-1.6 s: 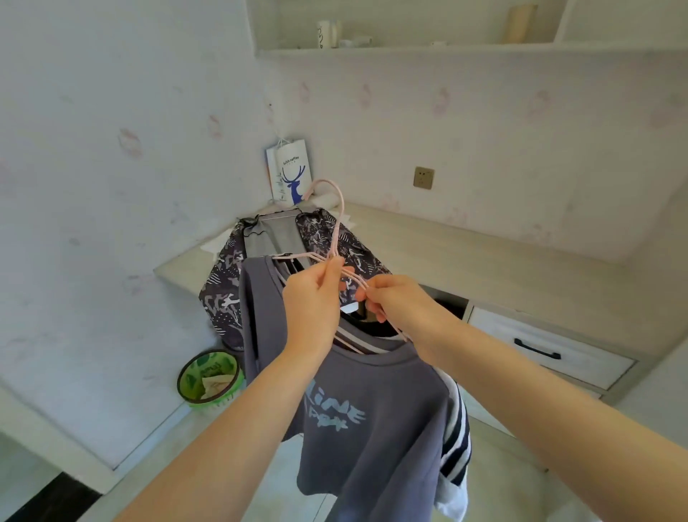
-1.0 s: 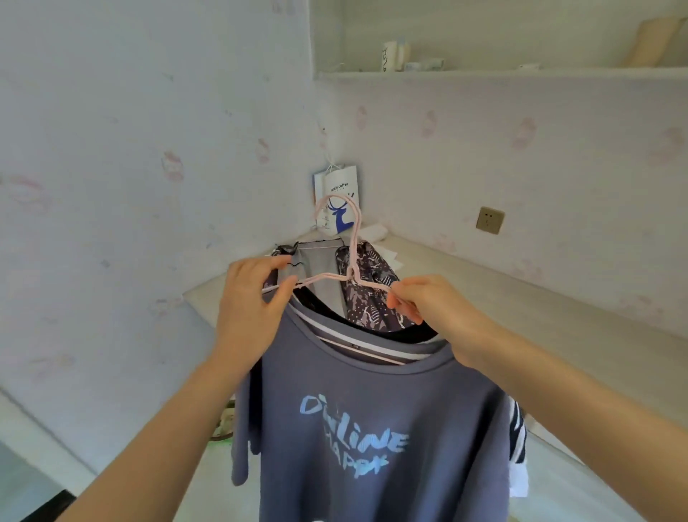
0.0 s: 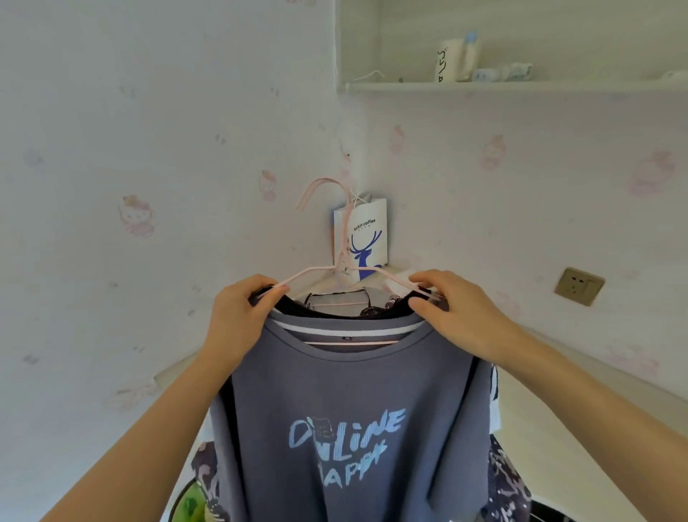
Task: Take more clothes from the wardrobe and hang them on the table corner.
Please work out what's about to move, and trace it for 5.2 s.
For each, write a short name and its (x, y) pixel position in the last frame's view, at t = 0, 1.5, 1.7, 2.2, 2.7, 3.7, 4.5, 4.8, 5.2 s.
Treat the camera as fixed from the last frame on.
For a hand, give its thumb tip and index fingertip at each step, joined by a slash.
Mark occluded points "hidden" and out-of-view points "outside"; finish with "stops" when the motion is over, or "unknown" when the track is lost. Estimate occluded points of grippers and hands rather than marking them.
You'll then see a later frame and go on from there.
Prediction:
gray printed T-shirt bunch on pink hangers: (349, 430) (349, 351) (350, 360) (348, 360) (349, 364) (354, 370) (342, 393) stops
left hand: (283, 285)/(286, 296) (302, 289)/(294, 298) (291, 304)/(284, 314) (291, 296)/(286, 305) (288, 301)/(283, 307) (327, 369)/(322, 354) (343, 494)/(348, 469) outside/(395, 521) outside
right hand: (411, 299)/(405, 282) (380, 278)/(378, 281) (378, 287)/(375, 290) (373, 285)/(371, 290) (374, 289)/(375, 289) (382, 365)/(386, 351) (390, 508)/(400, 499) outside outside

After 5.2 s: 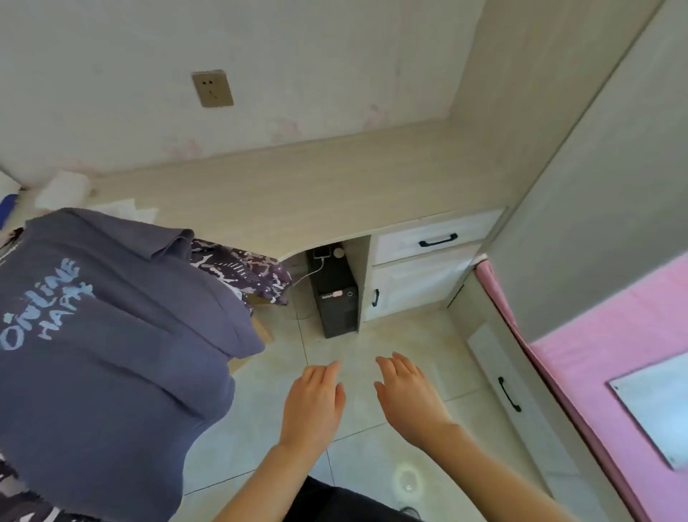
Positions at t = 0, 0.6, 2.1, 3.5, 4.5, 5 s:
black drawstring pants on blue hanger: hidden hidden outside outside outside (652, 54)
left hand: (343, 399)/(340, 374) (550, 465)/(550, 439) outside outside outside outside
right hand: (376, 377)/(378, 350) (607, 493)/(610, 466) outside outside outside outside

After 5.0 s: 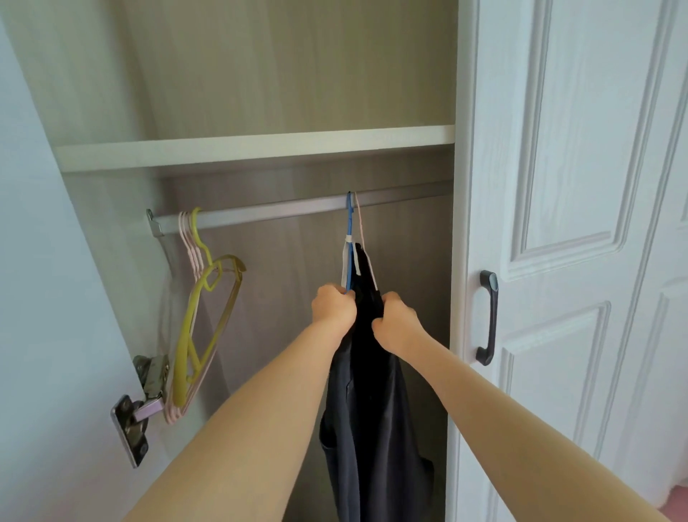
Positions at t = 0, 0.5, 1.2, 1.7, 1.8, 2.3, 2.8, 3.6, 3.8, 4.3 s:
black drawstring pants on blue hanger: (346, 409) (317, 410) (309, 408) (337, 498) (338, 519) outside hidden hidden hidden hidden
black top on pink hanger: (396, 414) (392, 403) (375, 390) (404, 494) (415, 520) outside hidden hidden hidden hidden
left hand: (349, 292)/(350, 298) (319, 278)/(319, 297) (305, 244)/(312, 252) (336, 295)/(347, 314) (339, 311)/(349, 328) (339, 408)/(370, 393) unknown
right hand: (378, 320)/(383, 303) (383, 304)/(384, 292) (376, 279)/(367, 265) (396, 360)/(387, 346) (406, 381)/(395, 366) outside unknown

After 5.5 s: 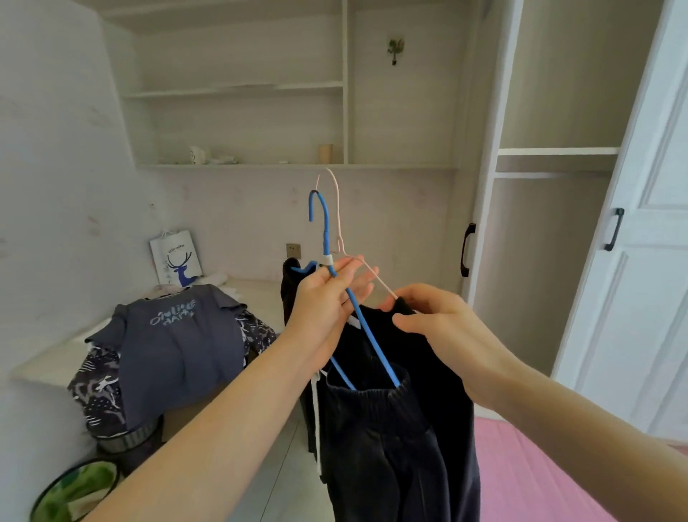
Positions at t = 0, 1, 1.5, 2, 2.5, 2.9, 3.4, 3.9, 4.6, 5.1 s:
black drawstring pants on blue hanger: (385, 452) (245, 404) (250, 354) (246, 322) (221, 303) (207, 300) (200, 301) (190, 308) (180, 304) (185, 331)
black top on pink hanger: (435, 393) (262, 344) (248, 300) (248, 277) (225, 256) (211, 257) (204, 263) (188, 272) hidden hidden
left hand: (358, 265)/(363, 262) (225, 262)/(228, 261) (225, 243)/(228, 239) (187, 223)/(197, 230) (162, 229)/(160, 226) (146, 230)/(148, 228) (150, 235)/(149, 238) (135, 239)/(134, 242) (124, 231)/(122, 235) (126, 275)/(127, 279)
right hand: (395, 320)/(381, 313) (228, 290)/(227, 291) (234, 255)/(234, 262) (235, 234)/(239, 239) (212, 214)/(212, 219) (195, 215)/(196, 220) (200, 222)/(199, 223) (201, 232)/(197, 233) (182, 224)/(184, 229) (191, 255)/(192, 260)

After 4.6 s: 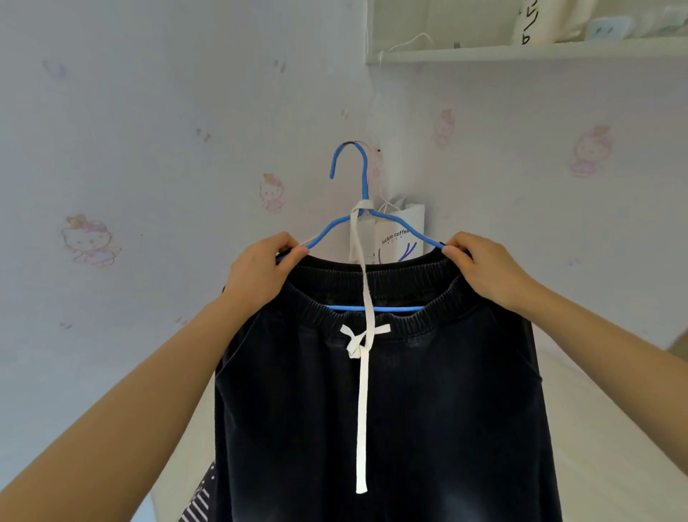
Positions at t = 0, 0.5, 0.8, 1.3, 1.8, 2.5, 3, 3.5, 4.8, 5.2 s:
black drawstring pants on blue hanger: (382, 414) (375, 435) (376, 435) (370, 436) (371, 449) (375, 456) (384, 473) stops
black top on pink hanger: hidden hidden hidden hidden hidden (257, 396) (242, 499) (242, 499) hidden hidden
left hand: (303, 246)/(299, 254) (299, 321)/(301, 322) (298, 310)/(297, 315) (303, 314)/(300, 317) (306, 322)/(300, 321) (333, 346)/(325, 330) (348, 454)/(347, 425) outside unknown
right hand: (445, 245)/(445, 256) (429, 293)/(427, 303) (414, 293)/(414, 301) (400, 300)/(400, 306) (400, 310)/(404, 313) (405, 339)/(409, 323) (402, 445)/(410, 416) outside unknown

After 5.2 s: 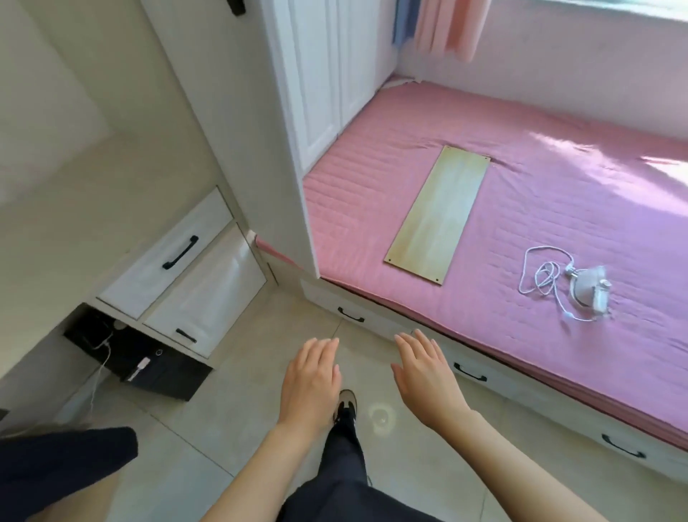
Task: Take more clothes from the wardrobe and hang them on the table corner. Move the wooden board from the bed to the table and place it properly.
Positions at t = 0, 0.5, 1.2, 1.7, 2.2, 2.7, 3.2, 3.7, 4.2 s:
wooden board: (441, 213) (441, 213) (441, 213) (441, 213) (440, 213) (438, 223) (433, 238) (431, 244) (417, 268)
left hand: (335, 369)/(334, 346) (390, 264)/(393, 241) (420, 224)/(413, 214) (413, 230)/(405, 224) (398, 251)/(388, 244) (393, 265)/(383, 256) (393, 265)/(385, 261) (401, 255)/(392, 244) (373, 291)/(365, 283)
right hand: (397, 376)/(402, 346) (450, 297)/(457, 279) (487, 227)/(486, 221) (470, 227)/(470, 229) (453, 250)/(454, 248) (448, 260)/(451, 260) (454, 268)/(454, 269) (451, 250)/(452, 253) (435, 287)/(433, 292)

